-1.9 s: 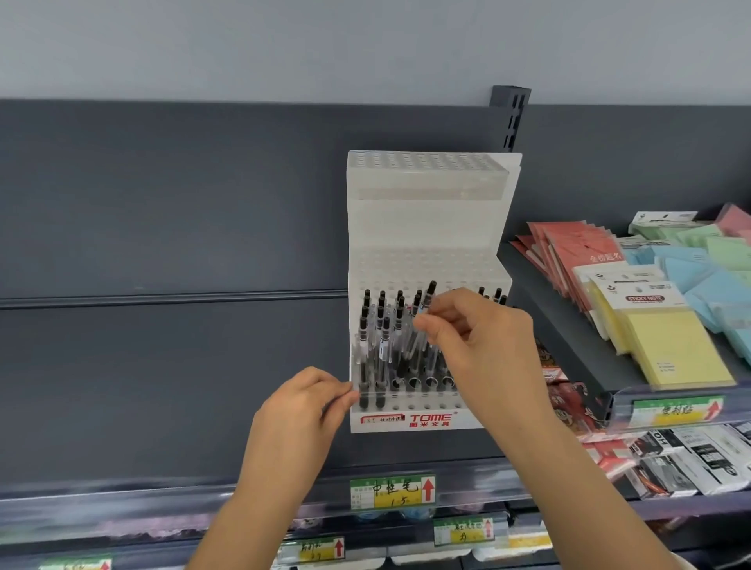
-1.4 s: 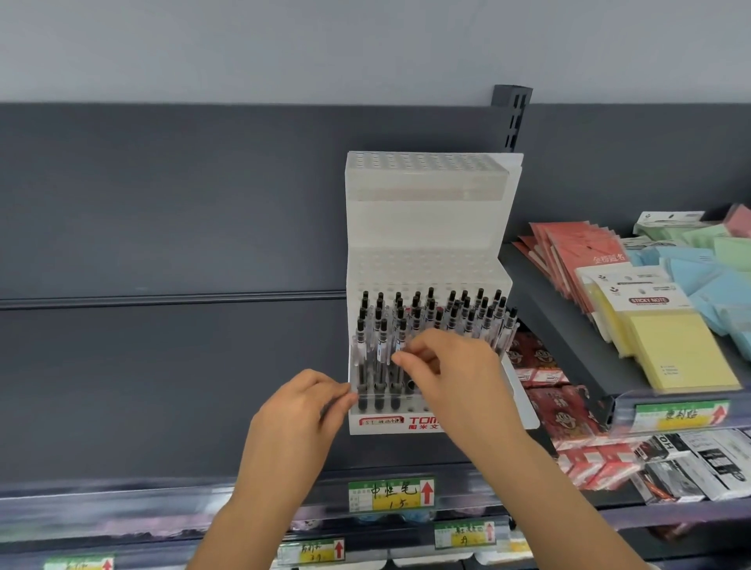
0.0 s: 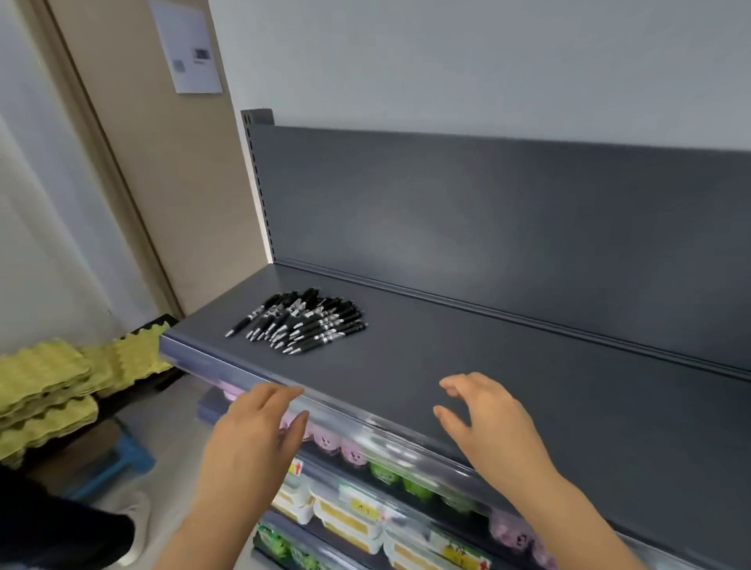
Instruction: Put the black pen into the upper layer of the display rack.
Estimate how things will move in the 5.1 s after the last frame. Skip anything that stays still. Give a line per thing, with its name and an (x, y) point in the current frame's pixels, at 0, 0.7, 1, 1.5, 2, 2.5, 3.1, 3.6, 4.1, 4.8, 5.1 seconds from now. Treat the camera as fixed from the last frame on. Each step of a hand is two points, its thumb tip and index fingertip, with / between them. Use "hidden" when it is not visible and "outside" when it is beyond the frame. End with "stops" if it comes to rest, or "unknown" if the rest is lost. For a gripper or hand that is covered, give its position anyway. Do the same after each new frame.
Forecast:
pile of black pens: (303, 321) (303, 321) (303, 321) (304, 326) (310, 328) (312, 332) (325, 331) stops
bunch of black pens: hidden hidden hidden hidden hidden hidden (263, 315) (273, 306) (270, 292) (318, 282) (399, 333)
bunch of black pens: hidden hidden hidden hidden hidden hidden (340, 330) (363, 324) (382, 329) (384, 320) (442, 361)
left hand: (300, 431)/(300, 399) (256, 320)/(248, 310) (262, 306)/(255, 295) (278, 296)/(283, 283) (287, 314)/(283, 295) (273, 318)/(269, 315) (275, 315)/(261, 308) (279, 312)/(265, 307) (275, 294)/(275, 300) (334, 295)/(317, 294) (409, 364)/(405, 356)
right hand: (435, 396)/(435, 367) (332, 314)/(337, 294) (342, 308)/(367, 303) (330, 314)/(348, 340) (311, 299)/(333, 318) (323, 309)/(337, 309) (325, 315)/(342, 314) (348, 318)/(362, 316) (369, 325)/(372, 323) (384, 298)/(381, 296) (439, 333)/(426, 327)

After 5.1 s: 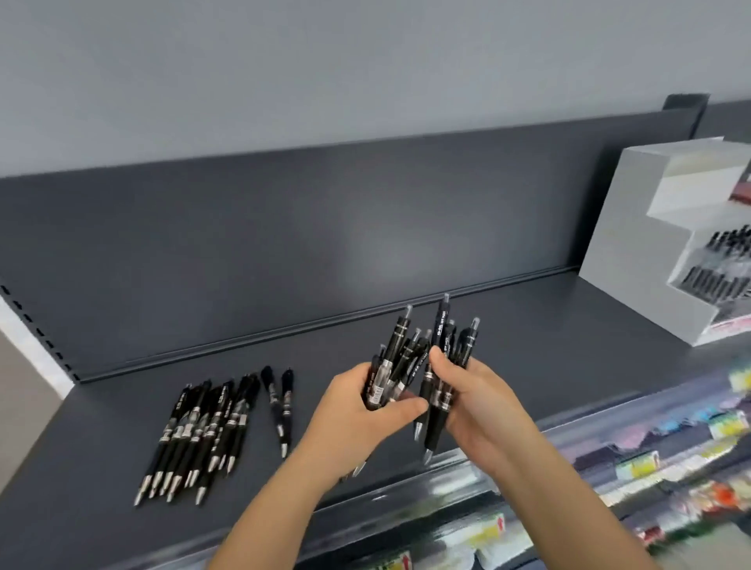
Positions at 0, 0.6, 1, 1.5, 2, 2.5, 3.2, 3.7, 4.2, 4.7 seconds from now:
bunch of black pens: (390, 371) (730, 364) outside (687, 245) (676, 209) (676, 217) (674, 211) (674, 214) stops
bunch of black pens: (445, 374) outside outside outside outside (727, 147) (700, 168) (703, 172) outside (750, 150)
black pen: hidden outside outside outside outside (717, 167) (696, 190) (702, 191) stops
left hand: (425, 396)/(410, 392) outside outside (709, 253)/(696, 263) (688, 215)/(687, 230) (686, 220)/(686, 238) (686, 216)/(688, 229) (686, 219)/(687, 231) stops
right hand: (426, 349)/(405, 350) outside outside outside outside (713, 153)/(712, 170) (690, 180)/(692, 189) (687, 185)/(708, 192) (750, 124)/(741, 128) (727, 144)/(721, 144)

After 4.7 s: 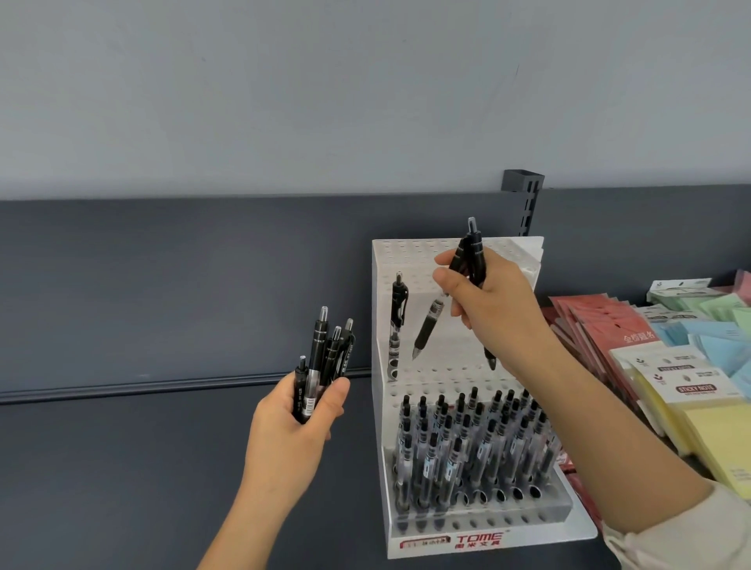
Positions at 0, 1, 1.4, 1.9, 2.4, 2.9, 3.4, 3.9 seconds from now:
bunch of black pens: (322, 364) (322, 367) (327, 366) (330, 363) (326, 363) (326, 362) (338, 358) (342, 352)
black pen: (439, 303) (413, 326) stops
black pen: hidden (438, 292) (490, 294) (475, 285) (459, 285) (428, 314) (429, 317) (431, 322)
left hand: (342, 376)/(338, 392) (342, 378)/(336, 398) (346, 376)/(343, 392) (347, 374)/(344, 391) (344, 375)/(340, 390) (343, 372)/(339, 390) (358, 368)/(352, 385) (367, 370)/(361, 373)
right hand: (437, 263)/(435, 259) (397, 306)/(425, 315) (468, 246)/(469, 268) (458, 255)/(469, 248) (454, 257)/(453, 261) (428, 299)/(428, 310) (426, 300)/(433, 311) (438, 300)/(447, 303)

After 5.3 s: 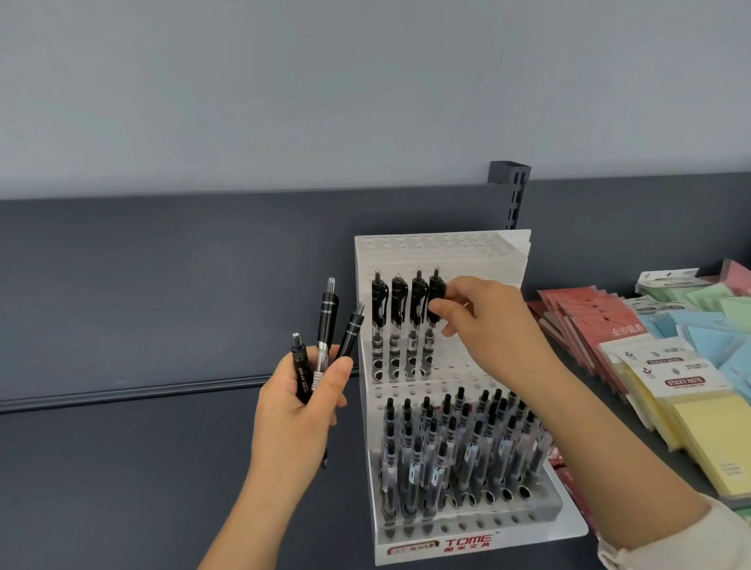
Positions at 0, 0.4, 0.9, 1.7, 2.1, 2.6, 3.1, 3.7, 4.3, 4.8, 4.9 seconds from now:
bunch of black pens: (324, 353) (342, 353) (303, 343) (334, 341) (347, 341) hidden hidden hidden hidden hidden hidden
black pen: (349, 338) (380, 346) (487, 272) (451, 320) (449, 320) (456, 320) stops
black pen: hidden hidden (307, 323) (340, 323) (359, 320) (417, 323) (491, 283) (467, 320) (474, 321) stops
black pen: hidden hidden (296, 367) (323, 370) (331, 367) (361, 381) (310, 362) (323, 352) (451, 328) (505, 300) (489, 321)
left hand: (343, 358)/(341, 357) (364, 361)/(363, 356) (320, 351)/(335, 346) (345, 360)/(355, 375) (358, 354)/(366, 344) (391, 367)/(408, 342) (332, 352)/(339, 309) (339, 350)/(318, 293) (398, 386)/(397, 330) (380, 390)/(381, 378) (379, 391)/(380, 380)
right hand: (428, 297)/(439, 310) (392, 331)/(390, 322) (511, 245)/(505, 233) (452, 295)/(458, 310) (446, 296)/(450, 302) (417, 326)/(415, 335) (498, 266)/(495, 274) (472, 300)/(480, 290) (468, 312)/(458, 307) (508, 274)/(509, 281) (486, 294)/(494, 308)

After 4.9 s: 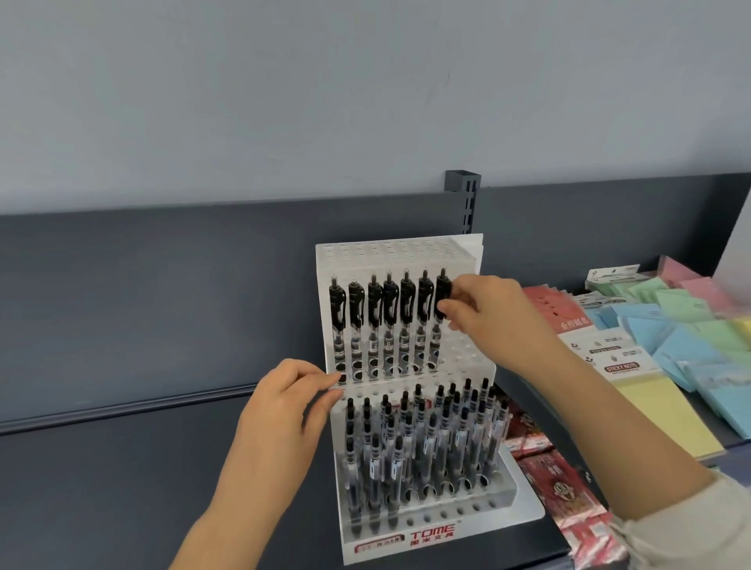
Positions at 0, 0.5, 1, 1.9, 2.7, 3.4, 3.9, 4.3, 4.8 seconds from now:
left hand: (339, 392)/(341, 382) (336, 394)/(340, 377) (160, 495)/(164, 460) outside outside outside outside outside outside
right hand: (439, 295)/(447, 307) (438, 303)/(445, 321) (286, 391)/(279, 380) outside outside outside outside outside outside

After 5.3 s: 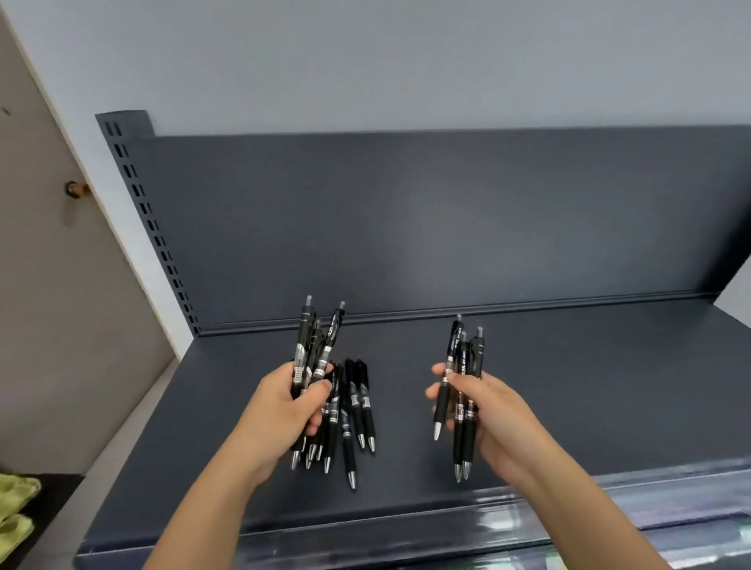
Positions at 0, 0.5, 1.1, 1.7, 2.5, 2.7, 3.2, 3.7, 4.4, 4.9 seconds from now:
bunch of black pens: (311, 364) (661, 404) outside outside outside outside outside outside outside outside
bunch of black pens: (460, 394) (748, 438) outside outside outside outside hidden hidden hidden hidden
left hand: (328, 380)/(333, 377) (711, 440)/(695, 433) outside outside outside outside outside outside outside outside
right hand: (446, 374)/(430, 370) (724, 418)/(694, 407) outside outside outside outside outside outside outside outside

